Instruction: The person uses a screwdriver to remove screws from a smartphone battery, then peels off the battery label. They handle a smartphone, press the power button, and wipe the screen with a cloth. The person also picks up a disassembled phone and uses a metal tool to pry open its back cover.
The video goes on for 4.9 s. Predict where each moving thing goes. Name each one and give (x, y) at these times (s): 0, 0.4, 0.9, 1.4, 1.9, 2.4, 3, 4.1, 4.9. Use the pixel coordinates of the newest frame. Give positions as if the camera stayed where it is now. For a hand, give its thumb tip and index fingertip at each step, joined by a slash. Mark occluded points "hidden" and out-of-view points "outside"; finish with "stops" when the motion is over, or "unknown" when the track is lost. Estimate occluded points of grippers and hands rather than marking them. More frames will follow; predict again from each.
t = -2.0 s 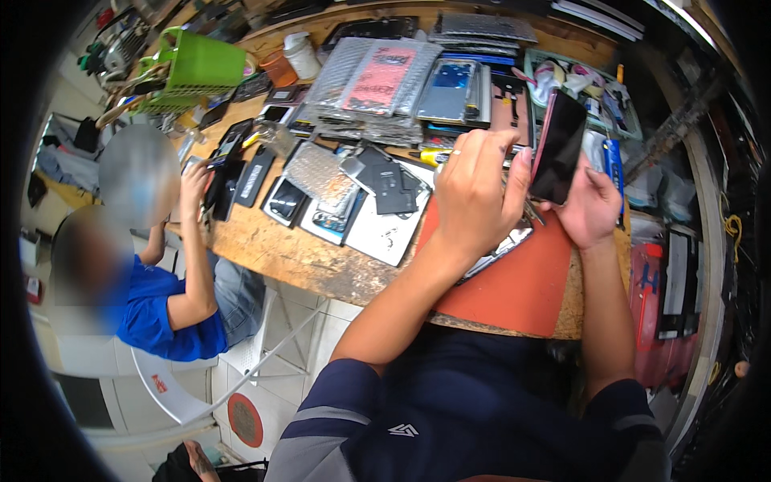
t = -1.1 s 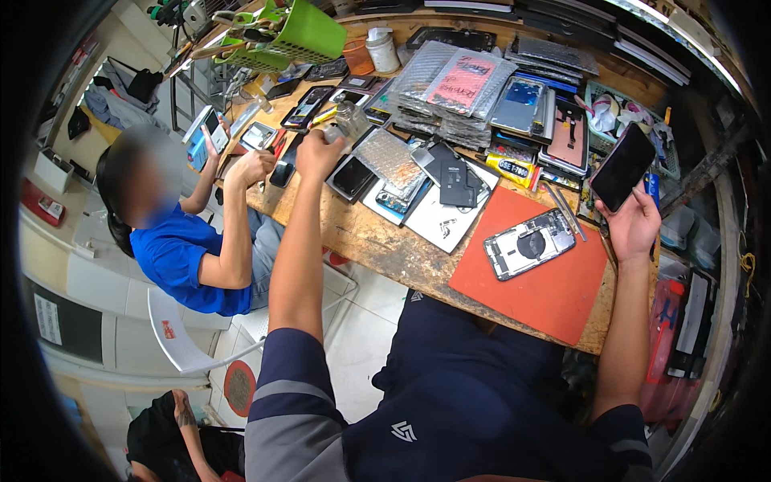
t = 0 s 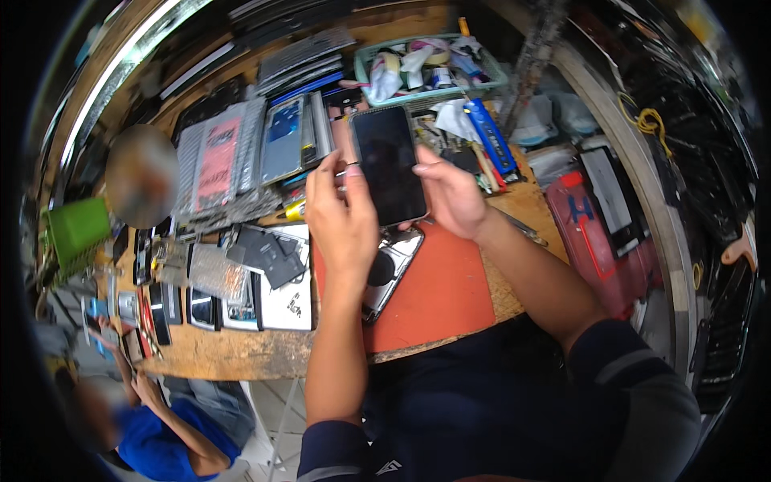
black smartphone with pink edge: (390, 166) (374, 182) (388, 190) stops
thin metal pry blade: hidden (330, 165) (344, 164) stops
left hand: (347, 168)/(342, 156) (332, 164)/(358, 177) (346, 166)/(371, 178) (350, 166)/(375, 175) (345, 167)/(366, 186) (343, 167)/(364, 176) (341, 168)/(365, 177) (347, 167)/(369, 177) (350, 170)/(367, 191)
right hand: (419, 165)/(388, 148) (402, 224)/(386, 170) (419, 169)/(403, 160) (418, 171)/(408, 164) (414, 194)/(401, 162) (411, 200)/(400, 160) (405, 198)/(397, 161) (406, 195)/(400, 160) (410, 176)/(409, 169)

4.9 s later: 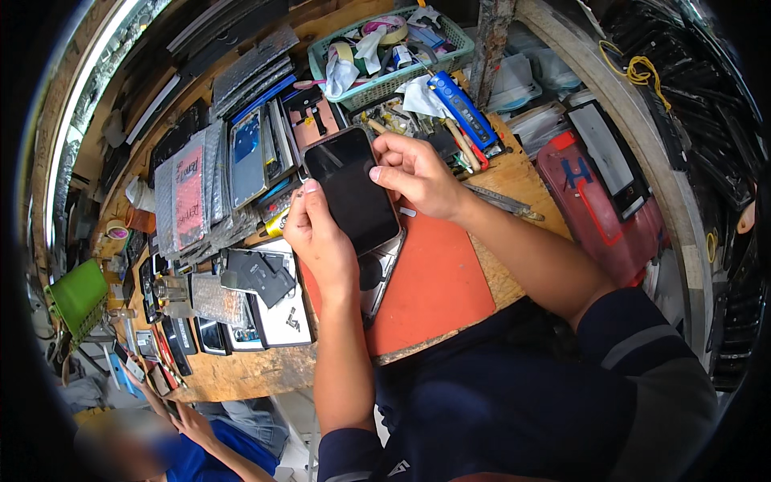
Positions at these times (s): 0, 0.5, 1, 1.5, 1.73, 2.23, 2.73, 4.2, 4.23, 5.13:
black smartphone with pink edge: (352, 192) (348, 190) (349, 191) (351, 191) (350, 192) (347, 191) (348, 190) (353, 185) (358, 182) (383, 160)
left hand: (309, 182)/(331, 199) (304, 183)/(328, 188) (304, 183)/(329, 190) (305, 181)/(329, 192) (309, 183)/(331, 193) (305, 182)/(327, 192) (305, 180)/(327, 192) (305, 178)/(324, 177) (311, 176)/(327, 174) (337, 155)/(356, 167)
right hand: (372, 174)/(371, 165) (374, 179)/(368, 169) (374, 183)/(365, 167) (372, 185)/(364, 167) (364, 176)/(366, 170) (370, 183)/(361, 167) (369, 174)/(361, 164) (383, 172)/(370, 157) (387, 167)/(374, 154) (411, 132)/(394, 130)

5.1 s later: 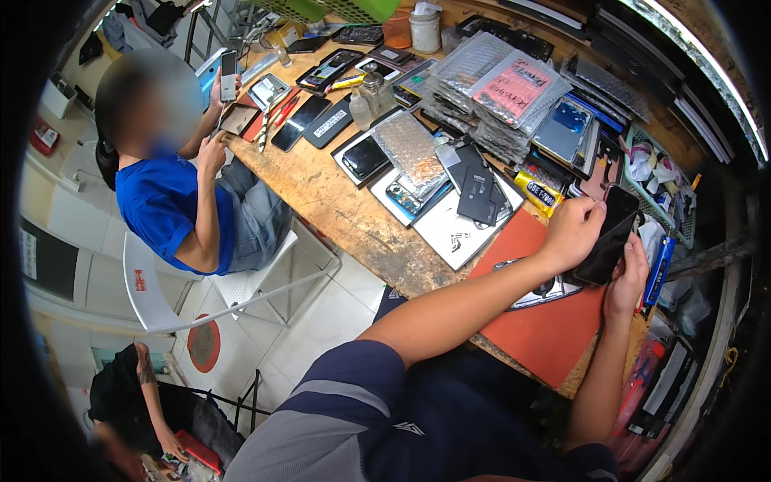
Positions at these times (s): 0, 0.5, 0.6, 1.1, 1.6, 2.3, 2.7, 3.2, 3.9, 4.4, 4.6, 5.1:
black smartphone with pink edge: (605, 236) (607, 237) (606, 237) (604, 235) (592, 231) stops
left hand: (602, 203)/(594, 221) (601, 203)/(594, 221) (601, 204)/(594, 221) (599, 201)/(591, 220) (582, 199)/(576, 222) (576, 194)/(577, 213) (579, 192)/(578, 214) (581, 196)/(577, 216) (584, 197)/(581, 217) (583, 196)/(582, 217) (584, 198)/(583, 217) (582, 199)/(583, 211)
right hand: (628, 243)/(620, 229) (626, 245)/(618, 231) (625, 244)/(618, 230) (624, 241)/(615, 228) (610, 241)/(604, 227) (606, 239)/(602, 250) (594, 253)/(596, 244) (602, 242)/(603, 262) (605, 240)/(602, 264) (599, 243)/(594, 256) (600, 243)/(595, 247) (600, 240)/(596, 247)

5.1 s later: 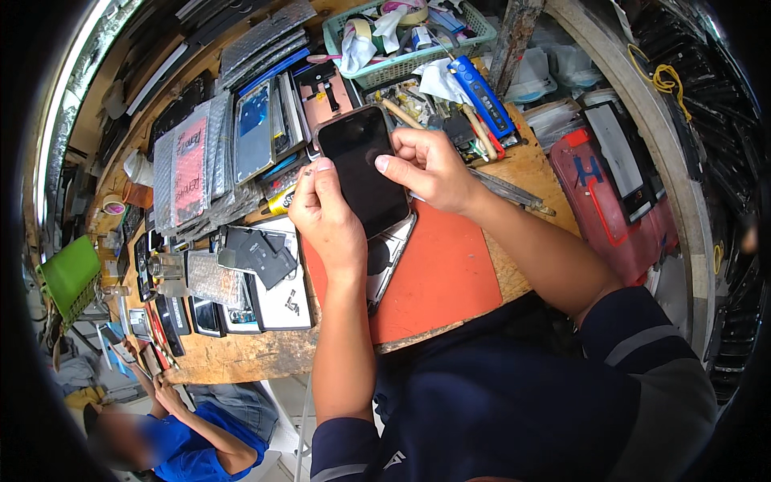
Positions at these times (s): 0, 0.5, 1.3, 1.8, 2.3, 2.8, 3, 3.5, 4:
right hand: (379, 165)/(386, 171) (378, 163)/(407, 171) (384, 155)/(411, 175) (382, 151)/(404, 175) (384, 154)/(401, 176) (380, 153)/(403, 175) (382, 150)/(402, 174) (382, 159)/(403, 176) (381, 171)/(398, 174)

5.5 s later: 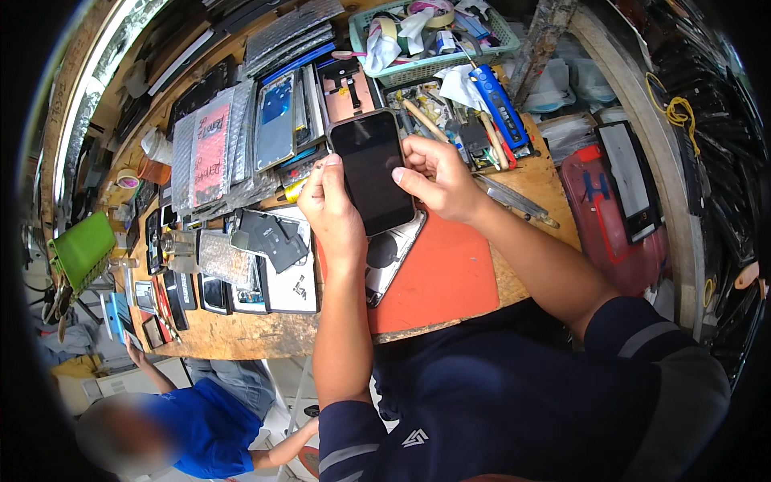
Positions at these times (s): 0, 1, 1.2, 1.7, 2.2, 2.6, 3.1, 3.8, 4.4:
right hand: (395, 178)/(397, 174) (408, 158)/(382, 153) (395, 170)/(382, 154) (399, 159)/(411, 167) (394, 167)/(395, 168) (393, 175)/(388, 169) (398, 152)/(411, 175) (399, 168)/(411, 177) (395, 181)/(392, 169)

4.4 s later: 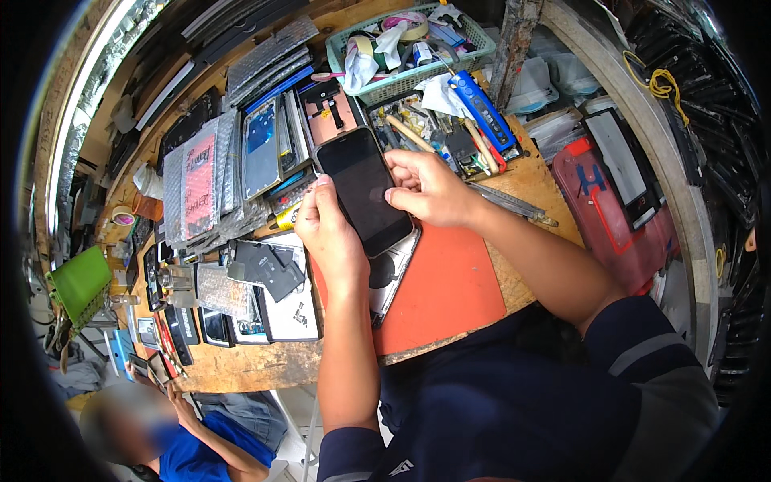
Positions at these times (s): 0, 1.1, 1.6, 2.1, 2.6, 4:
black smartphone with pink edge: (364, 192) (356, 188) (358, 186) (408, 137) (420, 119) (427, 148)
left hand: (319, 177)/(341, 180) (304, 180)/(328, 179) (309, 175)/(329, 171) (375, 160)/(375, 147) (359, 361)/(350, 361) (382, 354)/(379, 353)
right hand: (385, 197)/(381, 185) (388, 233)/(364, 156) (374, 173)/(363, 151) (403, 175)/(404, 111) (423, 148)/(435, 89) (471, 295)/(465, 289)

